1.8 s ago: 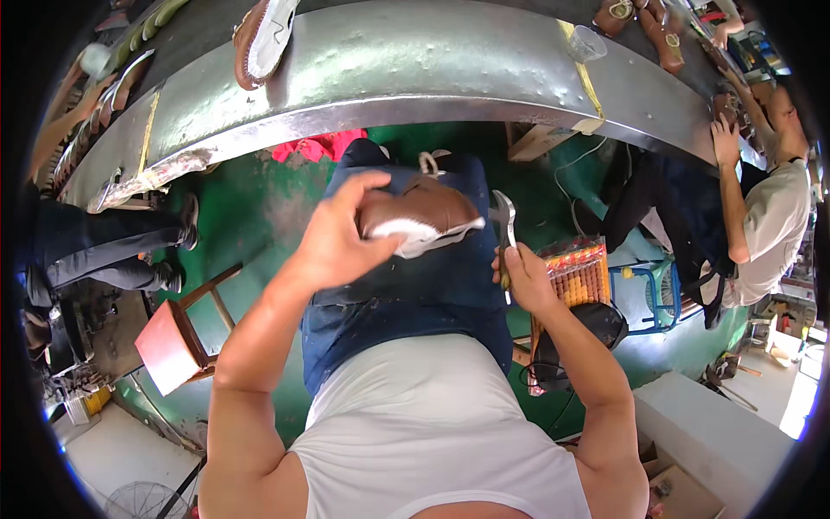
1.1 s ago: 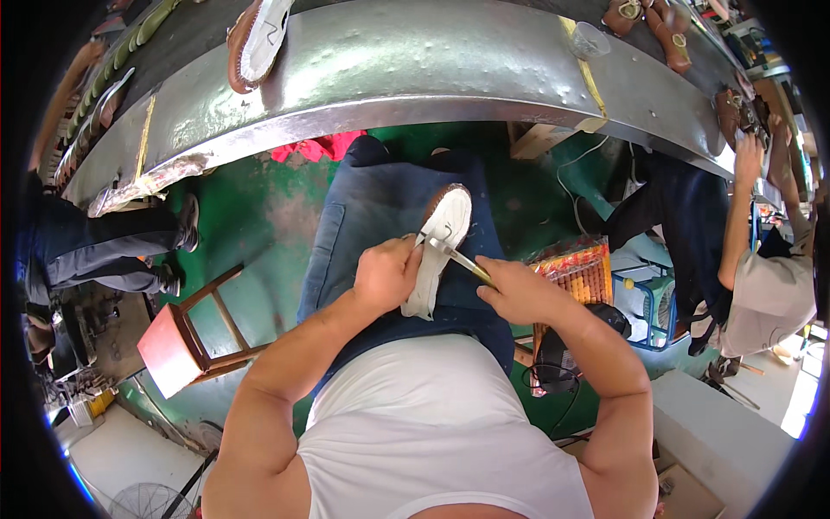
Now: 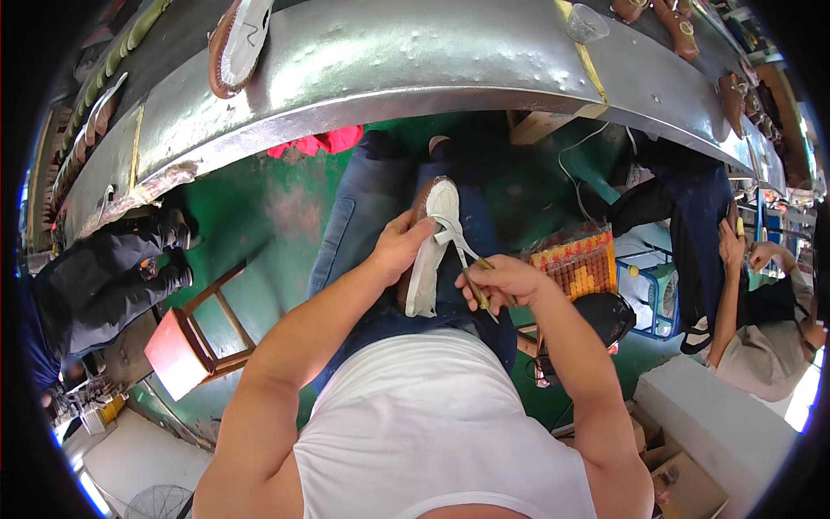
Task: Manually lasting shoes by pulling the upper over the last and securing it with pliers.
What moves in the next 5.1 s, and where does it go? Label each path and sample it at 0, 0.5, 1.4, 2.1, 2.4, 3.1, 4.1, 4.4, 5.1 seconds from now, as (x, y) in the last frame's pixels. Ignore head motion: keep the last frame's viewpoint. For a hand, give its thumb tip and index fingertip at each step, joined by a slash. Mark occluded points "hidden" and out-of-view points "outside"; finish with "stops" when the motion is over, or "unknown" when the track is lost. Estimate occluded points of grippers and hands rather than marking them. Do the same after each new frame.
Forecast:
metal lasting pliers: (467, 259) (473, 225) (456, 285) (462, 253) (469, 248) (529, 36) (529, 45) (462, 241) (442, 232)
brown leather shoe on last: (429, 247) (421, 247) (429, 244) (428, 241) (434, 241) outside outside stops
brown leather shoe on last: (239, 47) (239, 47) (239, 47) (239, 47) (239, 47) hidden (350, 202) (399, 242) (406, 244)
left hand: (430, 218)/(437, 212) (434, 228)/(437, 222) (433, 251)/(422, 216) (425, 278)/(398, 231) (437, 242)/(413, 205) outside (344, 166)/(331, 115) (403, 208)/(395, 167) (400, 201)/(409, 171)
right hand: (469, 270)/(463, 281) (482, 249)/(492, 252) (481, 306)/(488, 300) (478, 282)/(484, 291) (478, 275)/(488, 272) (541, 60)/(560, 48) (539, 69)/(557, 60) (466, 274)/(468, 276) (436, 254)/(438, 246)

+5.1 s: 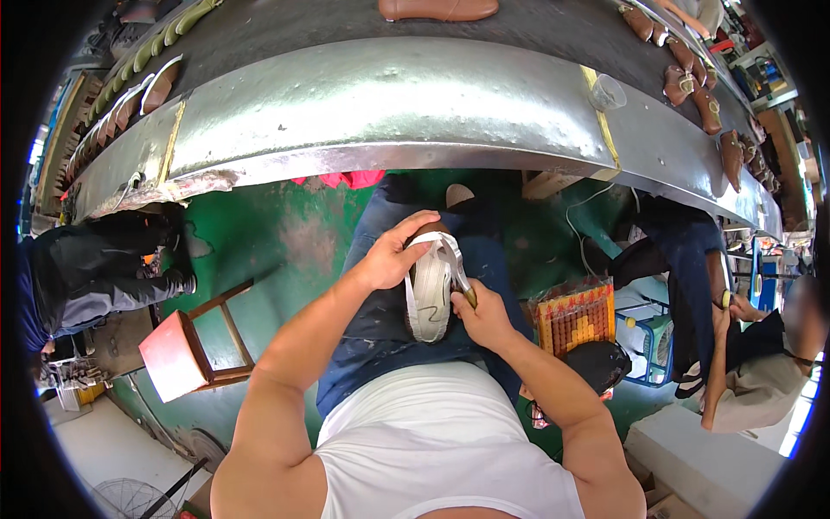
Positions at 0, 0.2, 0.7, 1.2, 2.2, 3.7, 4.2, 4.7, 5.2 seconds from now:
metal lasting pliers: (460, 275) (462, 283) (503, 257) (480, 245) (483, 303) (477, 272) (508, 272) (477, 254) (532, 273)
brown leather shoe on last: (429, 283) (432, 285) (457, 322) (456, 302) (452, 287) (459, 278) (438, 282) (434, 285) (439, 275)
left hand: (425, 242)/(436, 216) (430, 249)/(441, 218) (454, 348)/(457, 272) (456, 333)/(457, 264) (433, 321)/(429, 266) (447, 307)/(456, 274) (416, 310)/(435, 263) (415, 312)/(423, 262) (402, 295)/(407, 236)
right hand: (453, 295)/(455, 287) (464, 309)/(470, 299) (478, 296)/(479, 275) (469, 276)/(465, 267) (495, 322)/(498, 310) (481, 289)/(494, 286) (532, 295)/(529, 266) (495, 281)/(495, 274) (526, 284)/(518, 292)

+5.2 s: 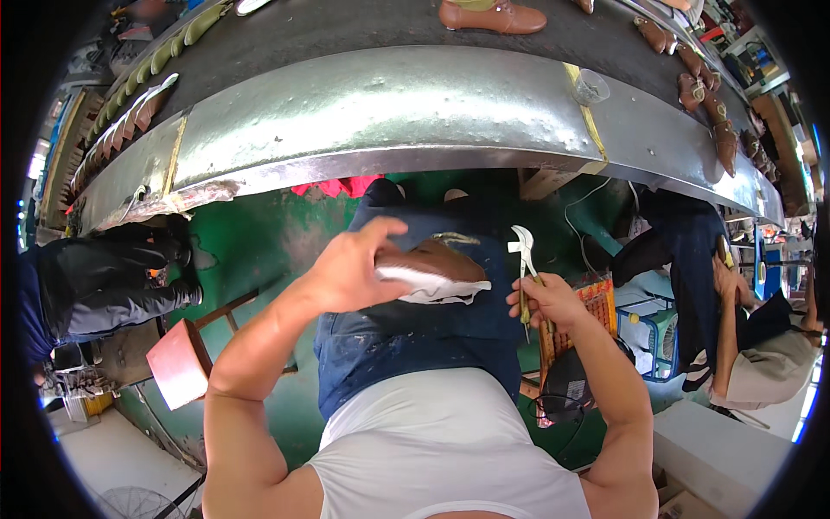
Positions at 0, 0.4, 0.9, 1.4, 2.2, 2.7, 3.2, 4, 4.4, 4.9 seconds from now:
metal lasting pliers: (527, 269) (513, 285) (480, 286) (483, 295) (479, 302) (483, 255) (459, 302) (476, 320) (473, 338) (482, 276)
brown leather shoe on last: (431, 271) (439, 283) (444, 286) (453, 288) (442, 283) stops
left hand: (397, 293)/(399, 235) (468, 242)/(456, 224) (428, 269)/(431, 268) (447, 281)/(440, 284) (450, 256)/(449, 247) (459, 264)/(449, 254) (456, 262)/(453, 256) (455, 284)/(447, 255) (452, 289)/(430, 248) (442, 325)/(414, 276)
right hand: (521, 280)/(514, 289) (505, 310)/(501, 304) (492, 311)/(500, 306) (489, 318)/(494, 323) (480, 303)/(470, 313) (481, 271)/(492, 282) (487, 314)/(485, 293) (494, 334)/(501, 327) (491, 350)/(498, 345) (483, 308)/(491, 323)

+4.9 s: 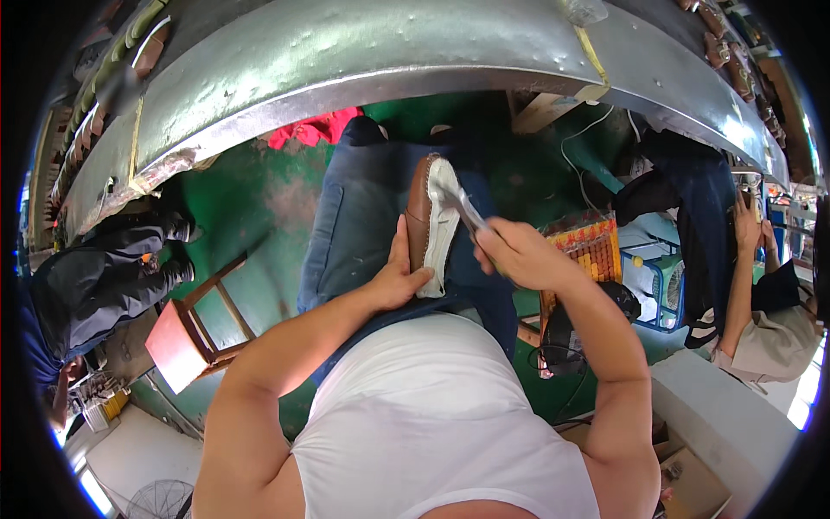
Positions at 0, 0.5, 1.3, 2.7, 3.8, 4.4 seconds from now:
metal lasting pliers: (469, 217) (609, 107) (651, 64) (651, 51) (447, 221) (448, 219)
brown leather shoe on last: (432, 226) (418, 220) outside stops
brown leather shoe on last: hidden hidden hidden (258, 35) (410, 223) (413, 225)
brown leather shoe on last: hidden hidden hidden (201, 30) (196, 54) (196, 54)
left hand: (430, 273)/(398, 221) (434, 182)/(429, 183) outside (270, 48)/(239, 9) (398, 193)/(396, 156) (408, 193)/(415, 164)
right hand: (472, 253)/(483, 269) (599, 124)/(596, 125) (653, 73)/(669, 79) (645, 67)/(661, 68) (450, 258)/(443, 245) (462, 247)/(467, 231)

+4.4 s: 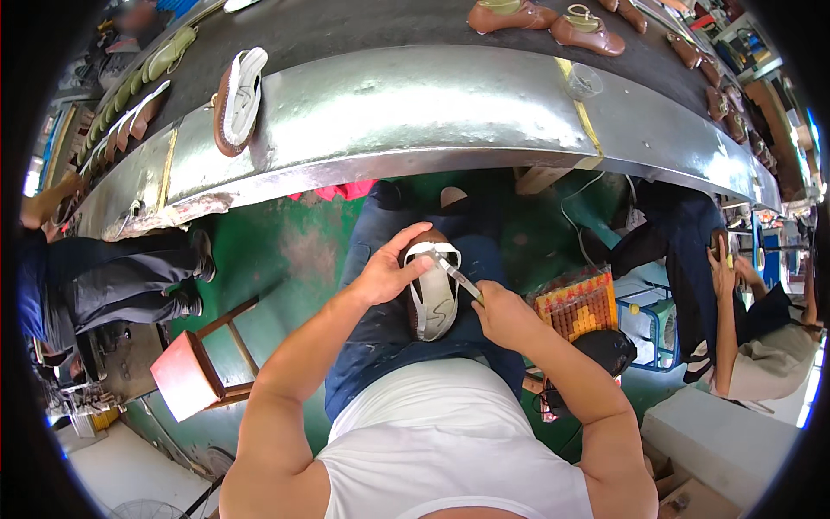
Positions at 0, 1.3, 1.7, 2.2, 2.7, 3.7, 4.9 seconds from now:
metal lasting pliers: (462, 280) (485, 301) (460, 307) (472, 282) (470, 271) (465, 295) (471, 260)
brown leather shoe on last: (432, 285) (446, 280) (450, 280) (451, 274) (448, 271) (442, 288) (445, 290)
left hand: (429, 257)/(434, 231) (435, 323)/(420, 268) (421, 278)/(425, 269) (434, 289)/(431, 259) (436, 314)/(443, 271) (421, 293)/(423, 282) (450, 269)/(444, 258)
right hand: (475, 305)/(478, 291) (503, 322)/(505, 309) (485, 322)/(486, 313) (493, 302)/(495, 289) (475, 286)/(490, 286) (485, 317)/(481, 290) (481, 277)/(488, 287)

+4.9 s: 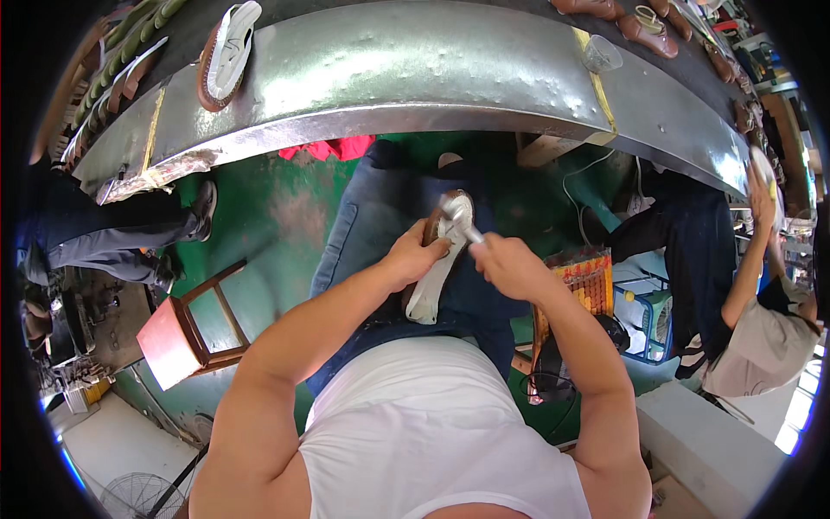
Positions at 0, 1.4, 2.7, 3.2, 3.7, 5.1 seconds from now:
metal lasting pliers: (467, 227) (474, 243) (472, 238) (490, 241) (455, 255) (480, 252)
brown leather shoe on last: (437, 257) (441, 251) outside stops
brown leather shoe on last: (227, 54) (227, 54) (202, 91) (364, 229) (417, 254) (423, 252)
left hand: (444, 235)/(438, 224) (438, 271)/(415, 228) (239, 17)/(231, 17) (334, 170)/(335, 136) (406, 211)/(408, 181) (429, 210)/(435, 187)
right hand: (477, 246)/(483, 257) (474, 270)/(483, 269) (480, 247)/(473, 263) (480, 262)/(480, 264) (453, 282)/(446, 274) (476, 281)/(477, 279)

